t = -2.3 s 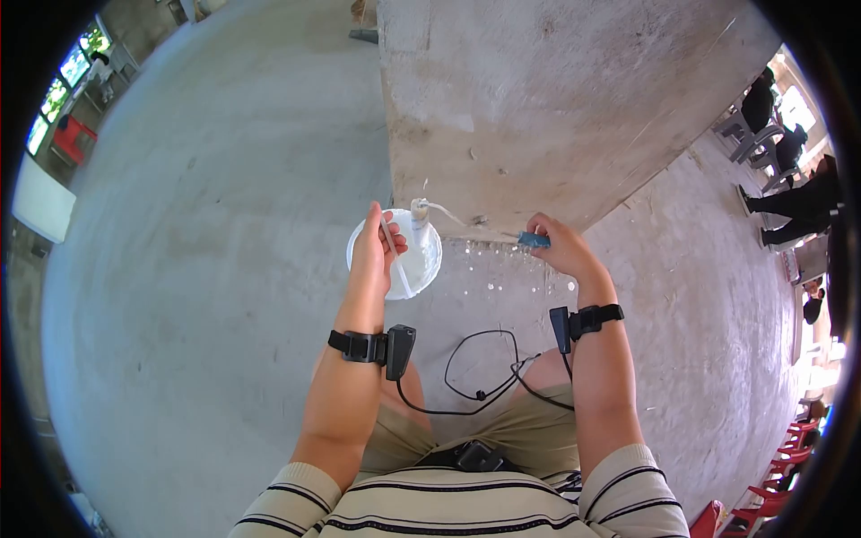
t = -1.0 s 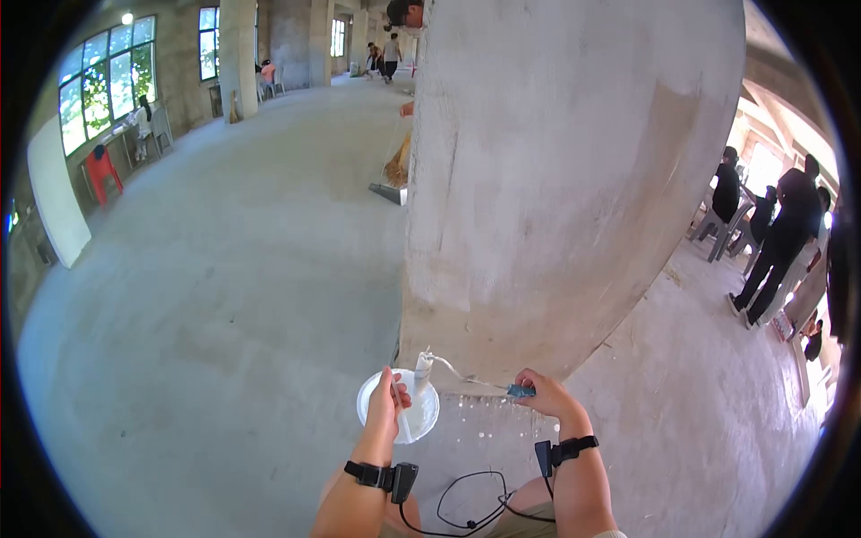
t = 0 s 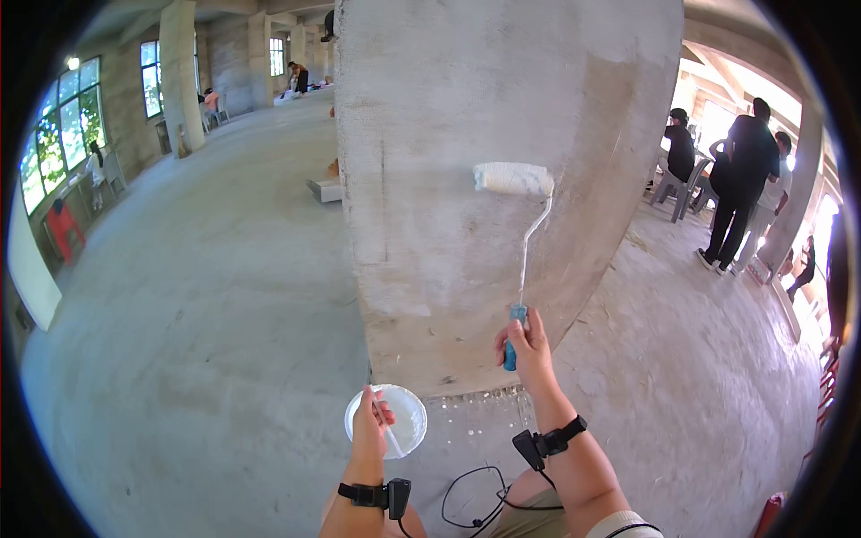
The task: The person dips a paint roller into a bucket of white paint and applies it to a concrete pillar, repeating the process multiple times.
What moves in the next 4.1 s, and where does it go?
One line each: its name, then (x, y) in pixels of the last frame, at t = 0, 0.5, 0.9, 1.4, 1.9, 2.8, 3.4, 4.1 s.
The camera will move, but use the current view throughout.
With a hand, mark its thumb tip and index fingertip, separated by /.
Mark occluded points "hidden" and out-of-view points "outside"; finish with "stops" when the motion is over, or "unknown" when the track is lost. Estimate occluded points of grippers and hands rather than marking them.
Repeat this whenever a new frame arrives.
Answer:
paint roller with blue handle: (526, 239) (514, 266) (512, 215) (479, 313) (507, 234) (515, 289) (520, 274) (571, 187)
right hand: (515, 319)/(508, 314) (510, 344)/(509, 349) (496, 297)/(489, 307) (469, 375)/(464, 386) (491, 310)/(485, 320) (497, 354)/(490, 362) (498, 337)/(491, 341) (550, 258)/(538, 278)

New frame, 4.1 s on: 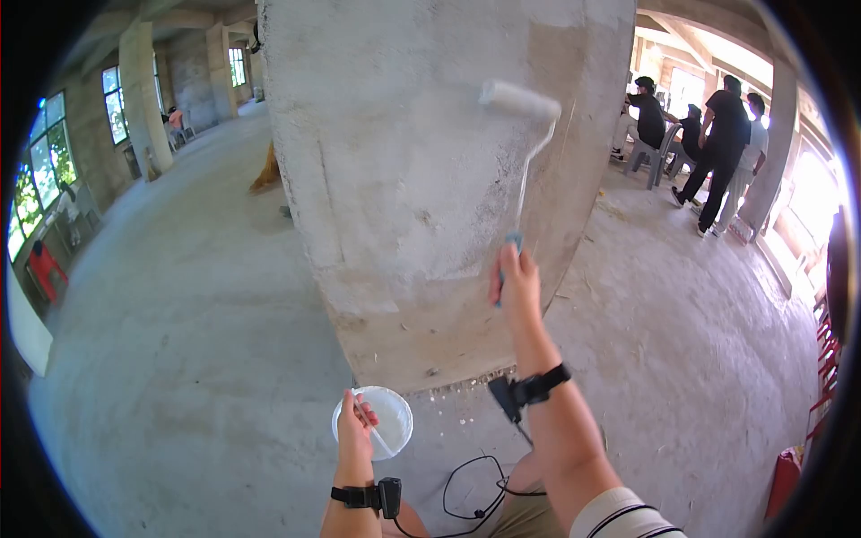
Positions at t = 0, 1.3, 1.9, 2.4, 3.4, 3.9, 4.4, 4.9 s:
paint roller with blue handle: (526, 164) (446, 343) (448, 222) (441, 306) (430, 269) (432, 336) (415, 216) (421, 333)
right hand: (511, 241)/(501, 262) (448, 396)/(456, 391) (447, 308)/(452, 312) (442, 372)/(447, 379) (436, 343)/(443, 341) (437, 393)/(445, 391) (416, 312)/(426, 314) (425, 395)/(437, 387)

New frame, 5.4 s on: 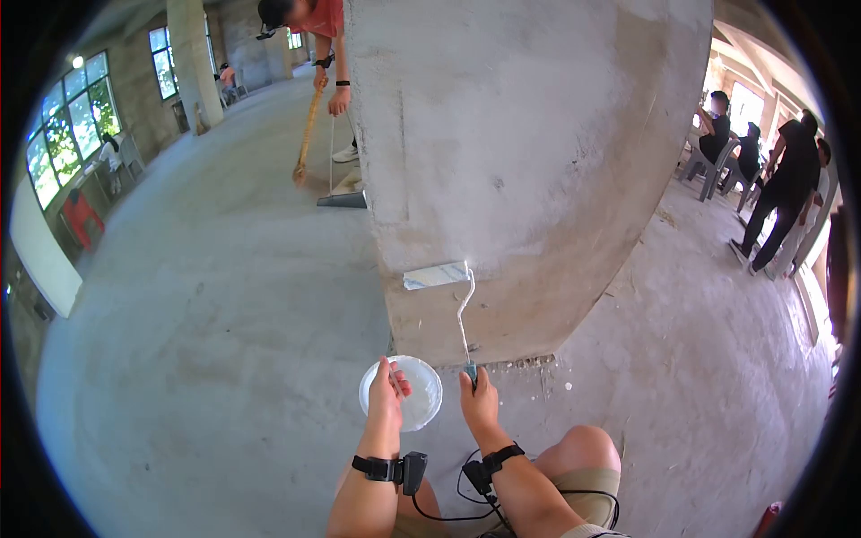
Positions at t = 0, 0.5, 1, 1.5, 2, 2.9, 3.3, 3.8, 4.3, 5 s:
paint roller with blue handle: (460, 312) (455, 263) (458, 275) (456, 335) (449, 207) (433, 254) (435, 296) (429, 273) (427, 316) (400, 275)
small white paint bucket: (401, 393) (400, 392) (399, 393) (395, 394) (394, 393) (392, 394) (388, 394) stops
left hand: (380, 358)/(397, 366) (380, 360)/(397, 366) (379, 359)/(396, 365) (377, 360)/(392, 366) (376, 360)/(393, 366) (373, 361)/(389, 366) (371, 363)/(385, 368) (367, 363)/(381, 367) (361, 365)/(372, 366) (359, 365)/(372, 368)
right hand: (463, 375)/(473, 375) (445, 341)/(447, 352) (451, 346)/(457, 351) (454, 395)/(463, 397) (441, 302)/(447, 307) (436, 335)/(444, 339) (435, 364)/(448, 360) (435, 357)/(438, 358) (429, 382)/(435, 382) (413, 357)/(420, 358)

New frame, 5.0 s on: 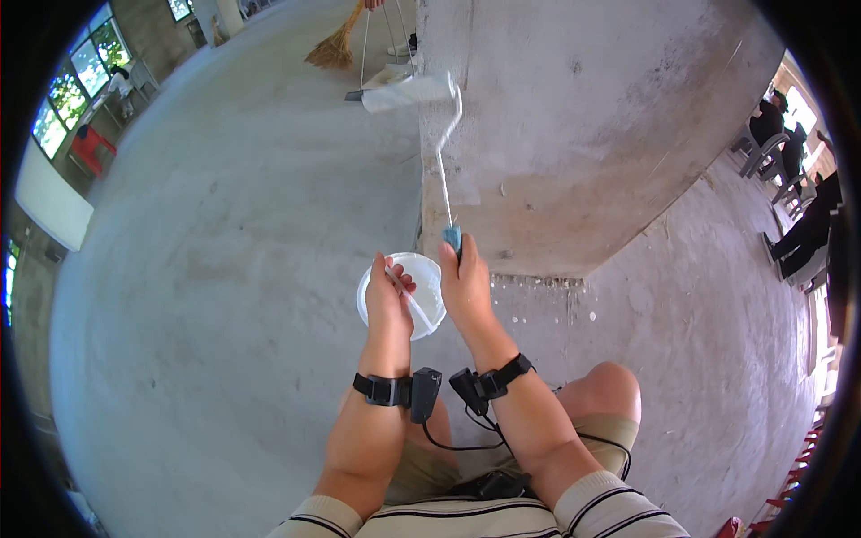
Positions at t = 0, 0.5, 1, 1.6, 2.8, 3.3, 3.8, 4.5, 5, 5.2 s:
paint roller with blue handle: (439, 149) (469, 244) (453, 182) (469, 238) (493, 243) (512, 198) (505, 221) (526, 249) (580, 165) (545, 211)
small white paint bucket: (401, 296) (397, 295) (407, 292) (409, 296) (418, 295) stops
right hand: (445, 249)/(452, 251) (467, 311)/(475, 312) (451, 268)/(456, 272) (470, 306)/(475, 307) (483, 307)/(481, 313) (501, 274)/(495, 284) (496, 285)/(491, 297) (515, 305)/(507, 319) (559, 243)/(545, 261) (526, 272)/(519, 288)

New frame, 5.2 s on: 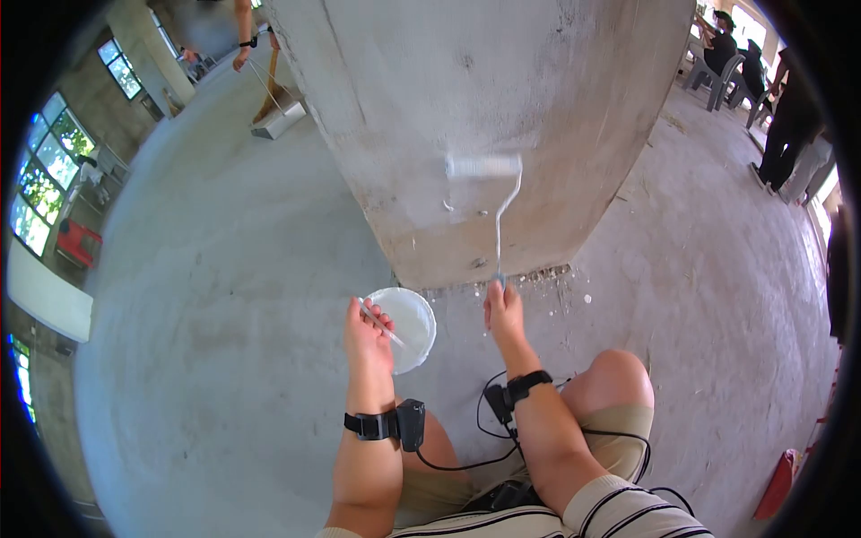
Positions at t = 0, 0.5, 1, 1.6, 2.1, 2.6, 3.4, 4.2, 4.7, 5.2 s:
paint roller with blue handle: (499, 214) (523, 150) (572, 96) (573, 18) (599, 193) (472, 278) (450, 325) (441, 305) (438, 294) (432, 294)
small white paint bucket: (393, 331) (392, 331) (392, 331) (392, 332) (393, 331) (396, 329) (418, 331) (411, 330) stops
right hand: (494, 280)/(492, 296) (515, 235)/(505, 255) (586, 189)/(576, 214) (576, 118)/(561, 147) (614, 249)/(616, 262) (561, 280)/(567, 261) (481, 319)/(504, 317) (497, 305)/(501, 288) (501, 297)/(502, 281) (512, 298)/(510, 281)

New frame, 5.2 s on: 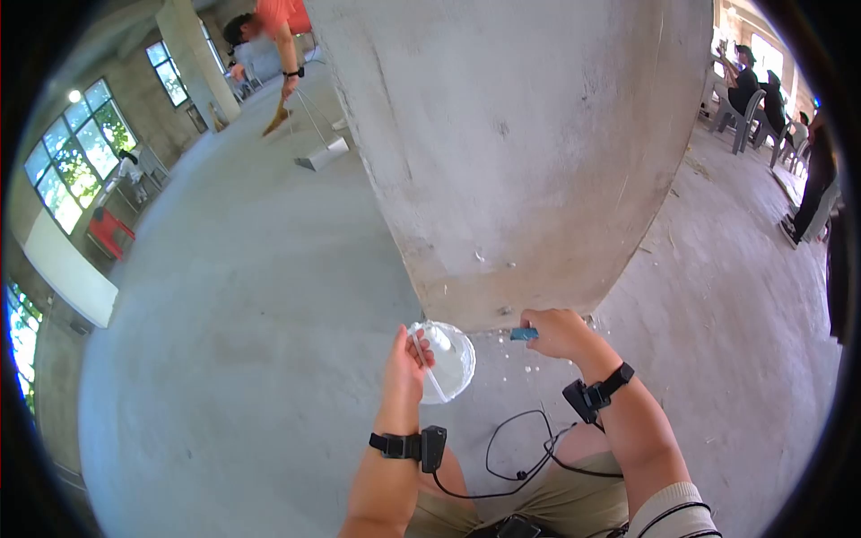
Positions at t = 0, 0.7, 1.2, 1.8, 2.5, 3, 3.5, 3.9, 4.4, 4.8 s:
paint roller with blue handle: (460, 336) (469, 335) (471, 335) (470, 336) (469, 333) (596, 148) (621, 201) (630, 126) (600, 177) (609, 155)
right hand: (531, 345)/(531, 329) (532, 345)/(534, 333) (534, 346)/(535, 330) (533, 348)/(534, 332) (539, 342)/(541, 326) (624, 258)/(620, 245) (628, 281)/(620, 281) (637, 228)/(628, 233) (602, 259)/(597, 275) (617, 252)/(608, 274)

